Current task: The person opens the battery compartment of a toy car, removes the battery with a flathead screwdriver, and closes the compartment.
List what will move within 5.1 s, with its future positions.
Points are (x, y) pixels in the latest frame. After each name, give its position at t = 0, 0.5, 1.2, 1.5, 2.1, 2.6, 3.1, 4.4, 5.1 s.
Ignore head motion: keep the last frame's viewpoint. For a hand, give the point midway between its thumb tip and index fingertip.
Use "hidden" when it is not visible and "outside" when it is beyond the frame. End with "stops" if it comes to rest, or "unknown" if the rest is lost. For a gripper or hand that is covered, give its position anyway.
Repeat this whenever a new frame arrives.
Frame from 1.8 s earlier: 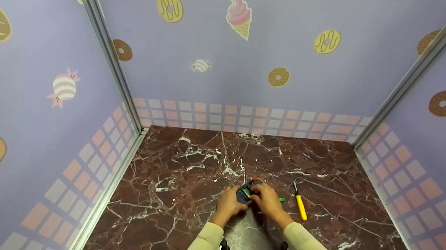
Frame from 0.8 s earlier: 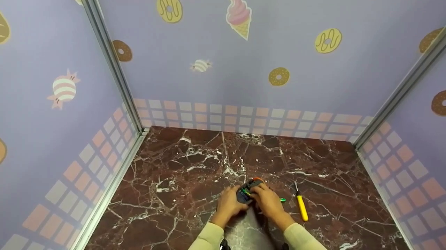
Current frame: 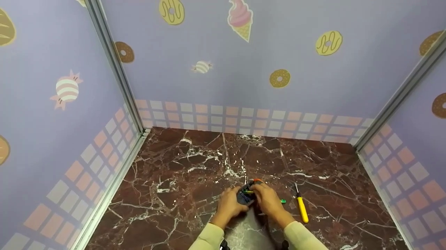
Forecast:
green and yellow battery: (249, 192) (250, 192) (254, 193) (260, 194) (267, 199) (272, 203) (278, 207) (281, 214) (281, 214)
right hand: (249, 186) (248, 189) (253, 189) (260, 189) (268, 194) (272, 199) (277, 202) (280, 198) (262, 196)

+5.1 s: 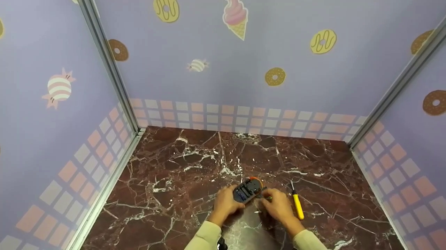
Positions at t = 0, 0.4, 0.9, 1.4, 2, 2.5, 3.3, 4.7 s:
dark blue battery: (242, 194) (242, 194) (242, 194) (241, 194) (241, 194) (243, 193) (248, 194) (267, 206)
right hand: (259, 194) (250, 193) (244, 193) (241, 192) (240, 191) (245, 191) (250, 191) (269, 201)

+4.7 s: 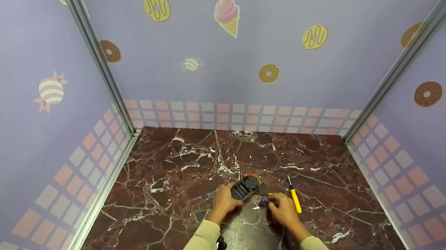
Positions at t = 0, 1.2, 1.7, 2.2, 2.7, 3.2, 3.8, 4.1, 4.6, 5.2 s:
dark blue battery: (265, 201) (271, 202) (272, 204) (274, 204) (274, 204) (274, 204) (274, 204) (274, 204) (274, 204) hidden
right hand: (266, 197) (272, 198) (273, 198) (278, 194) (270, 186) (253, 186) (247, 187) stops

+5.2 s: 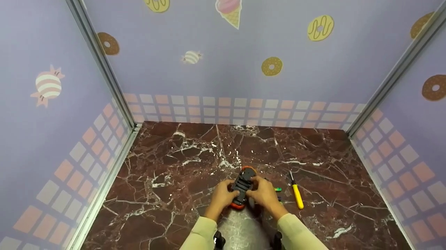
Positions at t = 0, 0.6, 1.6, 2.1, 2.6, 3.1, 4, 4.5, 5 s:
black battery cover: hidden hidden (262, 182) (260, 182) (260, 182) (261, 182) (264, 178) (251, 180) (243, 183)
right hand: (247, 182) (247, 182) (256, 177) (257, 178) (258, 179) (258, 178) (262, 171) (250, 173) (243, 175)

